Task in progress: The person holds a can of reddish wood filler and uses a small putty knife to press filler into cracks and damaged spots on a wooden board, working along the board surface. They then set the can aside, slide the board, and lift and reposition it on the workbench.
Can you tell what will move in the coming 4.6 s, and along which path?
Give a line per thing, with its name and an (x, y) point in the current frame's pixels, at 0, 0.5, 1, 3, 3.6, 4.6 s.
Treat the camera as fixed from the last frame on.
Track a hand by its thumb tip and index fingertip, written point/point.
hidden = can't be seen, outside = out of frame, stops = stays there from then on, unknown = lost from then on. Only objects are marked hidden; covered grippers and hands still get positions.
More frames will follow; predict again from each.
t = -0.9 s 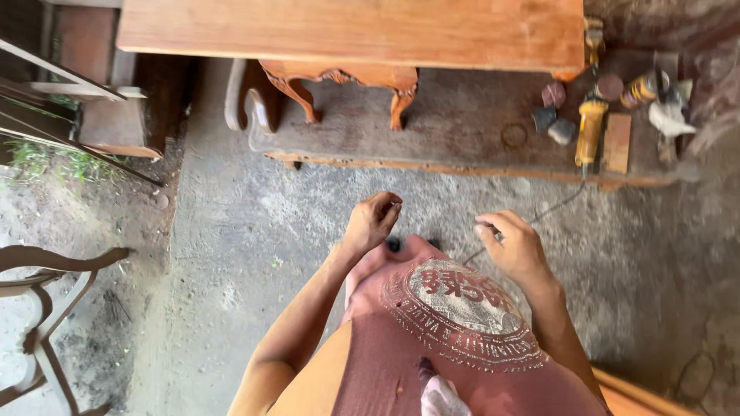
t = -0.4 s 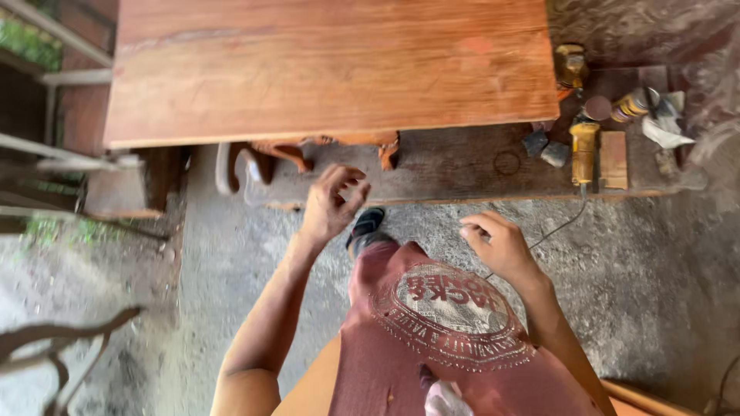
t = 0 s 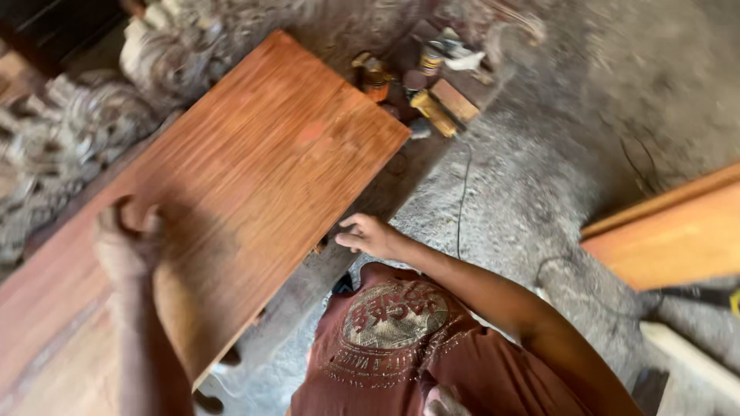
large reddish wooden board: (202, 237) (212, 222) (225, 226) (628, 210) (700, 242) (704, 281)
left hand: (159, 205)/(130, 193) (172, 167)/(104, 136) (182, 160)/(151, 160) unknown
right hand: (337, 237)/(339, 226) (315, 245)/(316, 260) (328, 259)/(323, 275) outside outside outside

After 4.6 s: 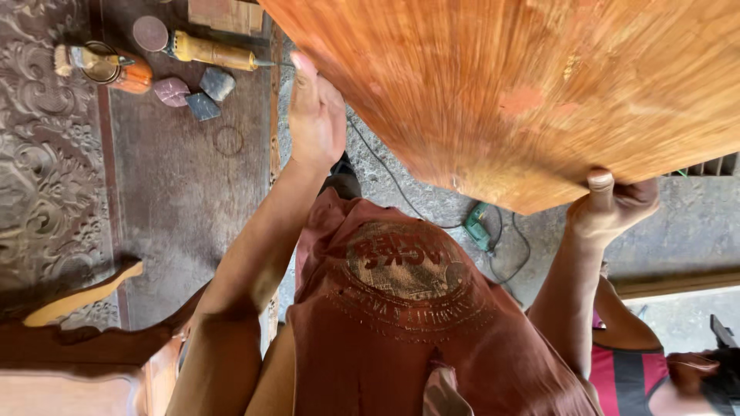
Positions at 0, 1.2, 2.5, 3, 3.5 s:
large reddish wooden board: (520, 87) (396, 38) hidden outside outside
left hand: (289, 60)/(319, 90) (260, 12)/(282, 18) unknown
right hand: (601, 176)/(602, 171) (447, 47)/(457, 31) unknown

